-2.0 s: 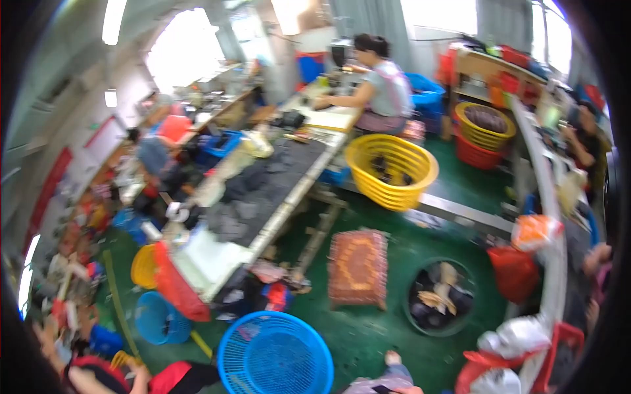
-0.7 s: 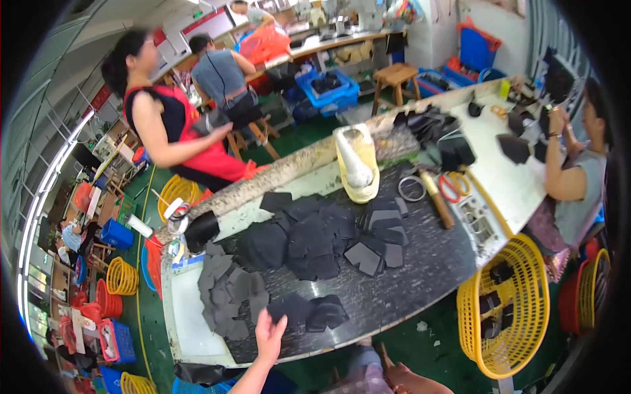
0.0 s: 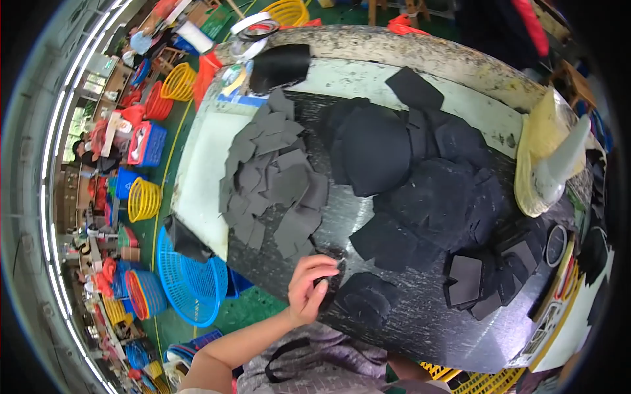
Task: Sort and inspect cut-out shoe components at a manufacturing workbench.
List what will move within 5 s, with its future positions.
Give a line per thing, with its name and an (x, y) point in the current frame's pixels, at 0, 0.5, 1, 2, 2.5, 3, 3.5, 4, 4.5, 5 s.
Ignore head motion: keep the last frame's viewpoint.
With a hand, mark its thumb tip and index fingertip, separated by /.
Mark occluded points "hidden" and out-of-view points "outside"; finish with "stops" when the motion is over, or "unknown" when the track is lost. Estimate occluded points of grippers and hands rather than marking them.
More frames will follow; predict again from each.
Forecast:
grey notched insert: hidden hidden hidden (315, 354) (361, 327) (374, 306) (356, 312) (460, 324) stops
black notched fabric piece: hidden hidden hidden hidden (394, 234) (394, 234) (394, 234) (394, 234) (377, 306) (367, 323)
left hand: (325, 282)/(334, 271) (316, 229)/(297, 201) (326, 169)/(347, 157) (320, 345)/(334, 330) (347, 306)/(358, 284) (354, 292)/(369, 280) (340, 284)/(344, 283) (361, 263)/(371, 247) (316, 227)/(312, 209) (312, 205)/(313, 197)
right hand: (393, 373)/(392, 364) (428, 317)/(428, 307) (341, 250)/(322, 230) (334, 354)/(341, 352) (380, 325)/(384, 319) (382, 315)/(384, 315) (363, 309)/(381, 294) (491, 298)/(508, 280) (402, 327)/(402, 314) (334, 260)/(311, 243)

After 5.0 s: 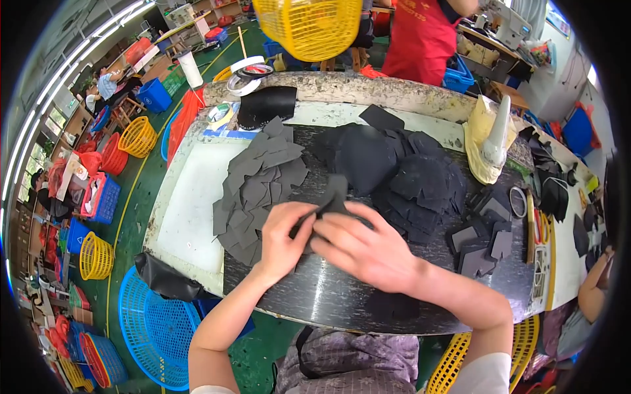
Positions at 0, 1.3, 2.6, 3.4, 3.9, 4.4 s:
grey notched insert: (333, 194) (395, 306) (385, 309) stops
black notched fabric piece: hidden (416, 181) (383, 284) (387, 278) stops
grey notched insert: hidden hidden hidden (330, 268) (360, 279) (384, 286)
left hand: (309, 215)/(311, 205) (375, 310)/(386, 288) (297, 251)/(298, 231) (321, 277)/(329, 254) (304, 244)/(303, 219) (370, 291)/(380, 256)
right hand: (344, 256)/(322, 240) (401, 300)/(408, 276) (381, 299)/(384, 275) (341, 270)/(323, 253) (370, 371)/(356, 366) (396, 297)/(396, 284)

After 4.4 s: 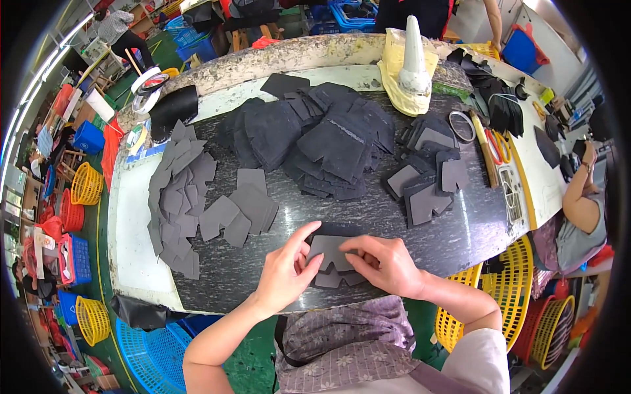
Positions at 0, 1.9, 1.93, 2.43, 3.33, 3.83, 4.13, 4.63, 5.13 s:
black notched fabric piece: (337, 141) (337, 141) (337, 141) (337, 141) (337, 141) (337, 141) (337, 141) (444, 160) hidden
grey notched insert: hidden (256, 242) (252, 249) (300, 253) (340, 300) (335, 256) (336, 253) (443, 175) hidden
left hand: (320, 261)/(318, 221) (257, 255)/(241, 239) (262, 254)/(245, 238) (289, 260)/(289, 246) (328, 313)/(331, 290) (321, 259)/(323, 236) (315, 262)/(309, 246) (354, 253)/(355, 220) (424, 194)/(417, 123)
right hand: (350, 260)/(345, 246) (274, 252)/(269, 238) (277, 254)/(273, 241) (303, 267)/(307, 260) (351, 322)/(353, 284) (350, 258)/(351, 238) (346, 258)/(351, 227) (439, 190)/(450, 157) (423, 166)/(434, 112)

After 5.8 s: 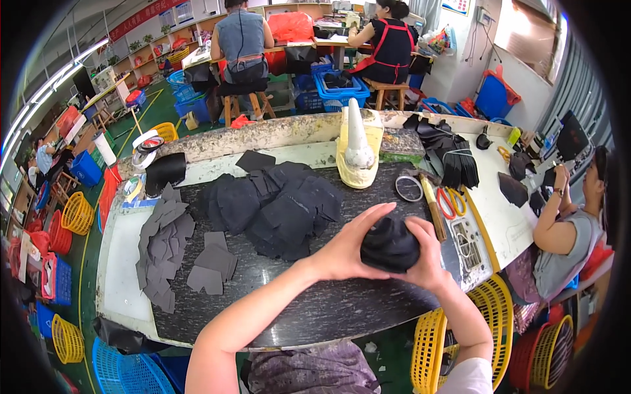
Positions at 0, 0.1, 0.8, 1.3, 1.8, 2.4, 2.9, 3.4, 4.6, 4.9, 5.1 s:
stack of paired black and grey pieces: (389, 244) (384, 243) (389, 229) (129, 389) (158, 383) (146, 377) stops
black notched fabric piece: hidden hidden hidden hidden hidden hidden (274, 319) (277, 304) (277, 304) hidden hidden
grey notched insert: hidden hidden hidden hidden hidden (205, 278) (212, 281) (261, 326) (270, 320) (270, 320) hidden
black notched fabric piece: hidden hidden hidden hidden hidden hidden hidden hidden (313, 264) (273, 307) (273, 307)
left hand: (384, 281)/(386, 206) (378, 275)/(379, 215) (374, 273)/(367, 217) outside/(135, 384) (155, 389)/(146, 383) (262, 316)/(262, 290) (217, 274)/(212, 259) (253, 330)/(250, 316) (294, 262)/(297, 229) (224, 273)/(222, 254) (233, 271)/(227, 256)
right hand: (382, 275)/(403, 223) (382, 277)/(399, 213) (379, 273)/(409, 182) (148, 393)/(112, 367) (251, 333)/(233, 324) (302, 231)/(298, 220) (285, 322)/(274, 307) (275, 329)/(261, 305) (328, 282)/(323, 273) (261, 291)/(252, 275) (250, 272)/(234, 259)

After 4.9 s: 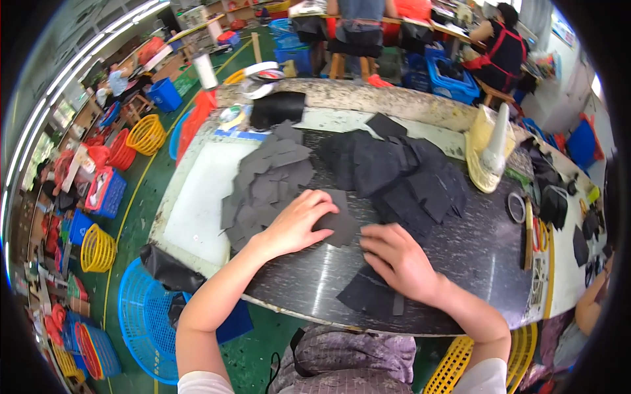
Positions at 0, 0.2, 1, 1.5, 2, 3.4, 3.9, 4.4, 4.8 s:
grey notched insert: (337, 227) (337, 226) (352, 299) (367, 296) (375, 293) hidden hidden hidden hidden
black notched fabric piece: hidden hidden hidden hidden hidden (374, 292) (374, 292) (436, 255) (489, 241)
grey notched insert: hidden hidden hidden hidden hidden (378, 350) (370, 299) (422, 267) (488, 252)
left hand: (329, 234)/(335, 214) (336, 233)/(335, 216) (349, 297)/(354, 278) (354, 296)/(362, 282) (354, 294)/(358, 286) (368, 345)/(383, 318) (355, 303)/(367, 286) (347, 306)/(346, 292) (410, 235)/(436, 205)
right hand: (371, 265)/(368, 246) (359, 241)/(349, 223) (368, 299)/(366, 268) (376, 300)/(376, 289) (374, 325)/(371, 306) (388, 352)/(386, 344) (383, 300)/(382, 290) (431, 288)/(447, 261) (433, 214)/(440, 187)

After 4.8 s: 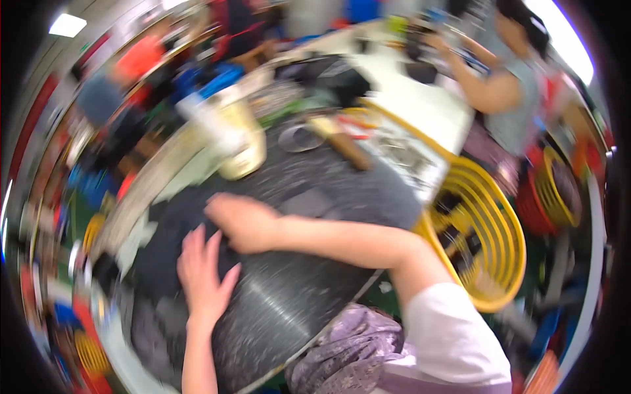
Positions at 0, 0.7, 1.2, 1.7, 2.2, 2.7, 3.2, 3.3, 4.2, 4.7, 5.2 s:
grey notched insert: hidden hidden hidden (187, 318) (208, 320) (258, 371) (275, 352) (284, 371) (272, 346) stops
black notched fabric piece: hidden hidden hidden (211, 269) (211, 269) (211, 269) (211, 269) (211, 269) (211, 269) (213, 256) (238, 343)
left hand: (234, 271)/(217, 236) (208, 292)/(192, 262) (195, 296)/(194, 275) (199, 338)/(181, 327) (191, 330)/(185, 327) (234, 382)/(221, 376) (251, 364)/(244, 357) (266, 386)/(259, 380) (253, 361)/(245, 358) (263, 297)/(250, 267) (223, 307)/(215, 285)
right hand: (236, 233)/(215, 211) (162, 240)/(169, 240) (243, 344)/(236, 338) (201, 328)/(181, 315) (200, 318)/(186, 317) (244, 358)/(214, 349) (278, 352)/(263, 346) (290, 383)/(275, 371) (264, 321)/(251, 318) (239, 252)/(231, 255) (280, 340)/(264, 333)

